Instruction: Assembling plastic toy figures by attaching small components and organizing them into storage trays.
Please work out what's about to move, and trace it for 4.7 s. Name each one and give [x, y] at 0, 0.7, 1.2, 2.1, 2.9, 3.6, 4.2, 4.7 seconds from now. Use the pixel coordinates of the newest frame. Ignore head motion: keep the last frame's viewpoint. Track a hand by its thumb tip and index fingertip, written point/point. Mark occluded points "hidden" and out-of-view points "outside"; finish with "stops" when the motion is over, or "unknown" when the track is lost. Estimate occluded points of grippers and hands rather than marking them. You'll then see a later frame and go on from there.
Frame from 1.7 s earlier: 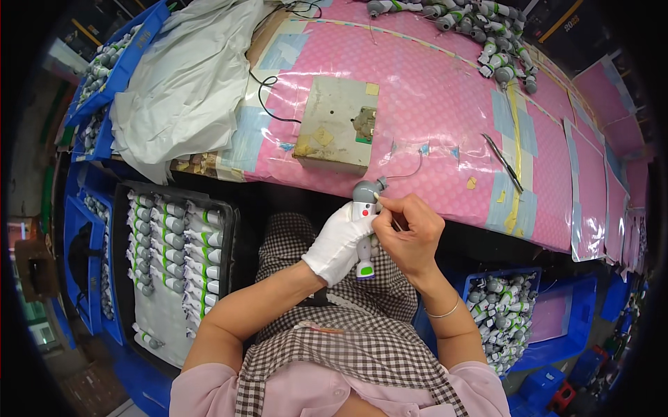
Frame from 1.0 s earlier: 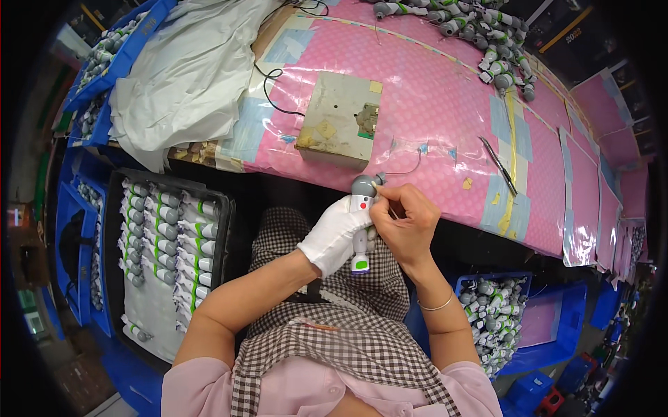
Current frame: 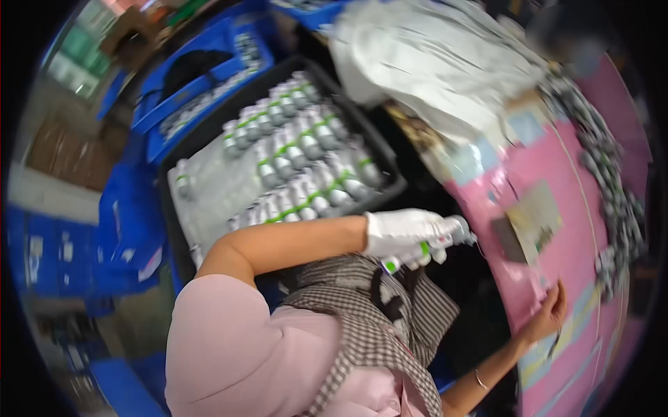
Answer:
white, green and grey toy arm: [426, 244] [209, 148] hidden hidden [215, 155] stops
white, green and grey toy arm: hidden hidden hidden [602, 226] [530, 174] [531, 210] [499, 255] [474, 279]
left hand: [455, 226]/[445, 248] [210, 163]/[217, 157] [233, 135]/[232, 130] [342, 69]/[340, 49] [529, 133]/[538, 130] [532, 147]/[545, 183] [522, 207]/[526, 250] [498, 284]/[489, 279]
right hand: [555, 287]/[558, 279] [553, 269]/[558, 263] [556, 292]/[562, 288] [602, 220]/[602, 222] [539, 258]/[532, 216] [499, 262]/[519, 250] [559, 252]/[548, 236] [551, 260]/[545, 244]

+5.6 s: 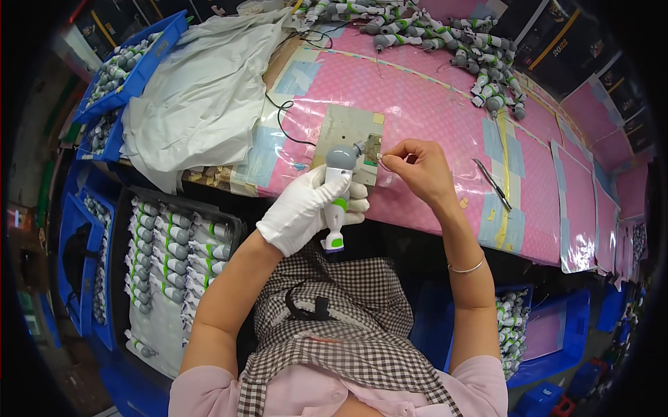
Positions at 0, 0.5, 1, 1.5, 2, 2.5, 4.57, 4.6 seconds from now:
white, green and grey toy arm: [337, 198] [340, 194] [166, 229] [136, 320] hidden hidden [139, 317] [139, 317]
white, green and grey toy arm: [397, 41] [397, 41] [397, 41] [397, 41] [397, 41] [383, 40] [364, 123] [365, 124]
thin pink stick: [416, 161] [416, 161] [416, 161] [416, 161] [416, 161] [416, 161] [395, 162] [391, 164]
left hand: [347, 170]/[358, 174] [351, 165]/[363, 171] [173, 226]/[163, 216] [142, 324]/[140, 319] [139, 325]/[128, 311] [162, 187]/[152, 170] [364, 94]/[365, 96] [365, 94]/[365, 96]
right hand: [386, 157]/[387, 159] [392, 157]/[398, 164] [414, 137]/[410, 108] [427, 115]/[418, 107] [406, 52]/[406, 47] [395, 55]/[390, 39] [400, 161]/[397, 156] [401, 163]/[399, 159]

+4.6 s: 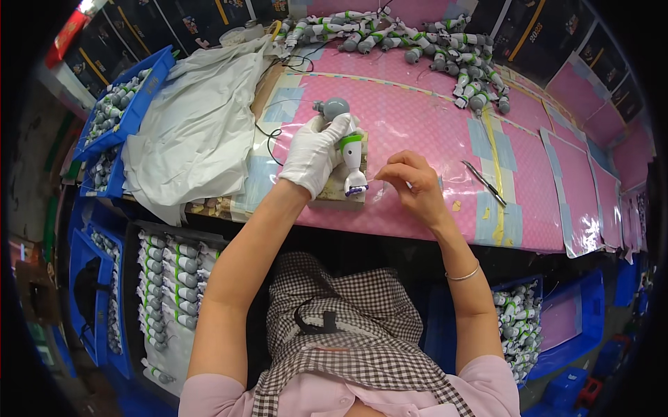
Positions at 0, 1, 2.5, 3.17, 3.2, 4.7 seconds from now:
white, green and grey toy arm: [348, 144] [346, 145] [343, 246] [330, 215] [330, 215] hidden
thin pink stick: [379, 178] [370, 183] hidden hidden hidden [407, 178]
left hand: [344, 114]/[346, 116] [343, 114]/[345, 116] [361, 238]/[358, 232] [330, 185]/[348, 191] [330, 185]/[347, 190] [168, 366]/[150, 355]
right hand: [389, 176]/[385, 172] [385, 181]/[374, 177] [387, 167]/[379, 169] [373, 169]/[376, 185] [373, 169]/[377, 185] [387, 85]/[384, 84]

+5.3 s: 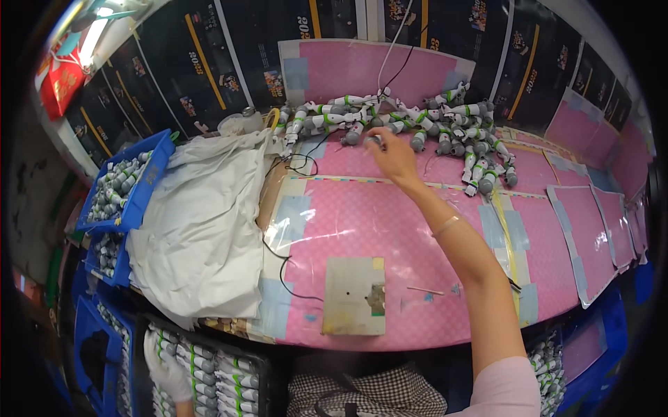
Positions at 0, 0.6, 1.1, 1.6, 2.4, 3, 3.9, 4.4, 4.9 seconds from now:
white, green and grey toy arm: [380, 137] [315, 279] [328, 310] [350, 362] [354, 355] [353, 350] [189, 379] outside hidden
left hand: [163, 354]/[148, 335] [295, 263]/[299, 237] [291, 288]/[327, 269] [325, 320]/[369, 327] [365, 342]/[361, 327] [353, 324]/[362, 322] [205, 378]/[195, 366] outside outside
right hand: [366, 145]/[371, 132] [407, 286]/[392, 257] [354, 347]/[362, 312] [407, 282]/[389, 274] [387, 287]/[385, 295] [386, 285]/[387, 295] [344, 365]/[321, 321] [345, 311]/[335, 293] [417, 166]/[415, 160]

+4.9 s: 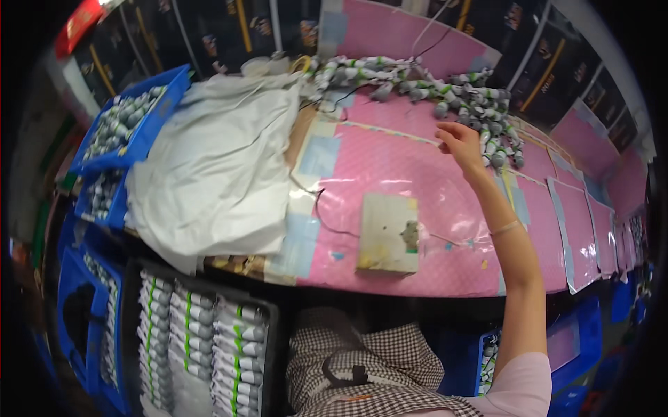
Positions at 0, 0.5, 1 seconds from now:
white, green and grey toy arm: [445, 106] [434, 110] [393, 190]
left hand: [151, 404]/[142, 393] [158, 322]/[153, 305] [420, 205]/[395, 168]
right hand: [440, 132]/[436, 127] [426, 115]/[430, 111] [490, 172]/[443, 173]

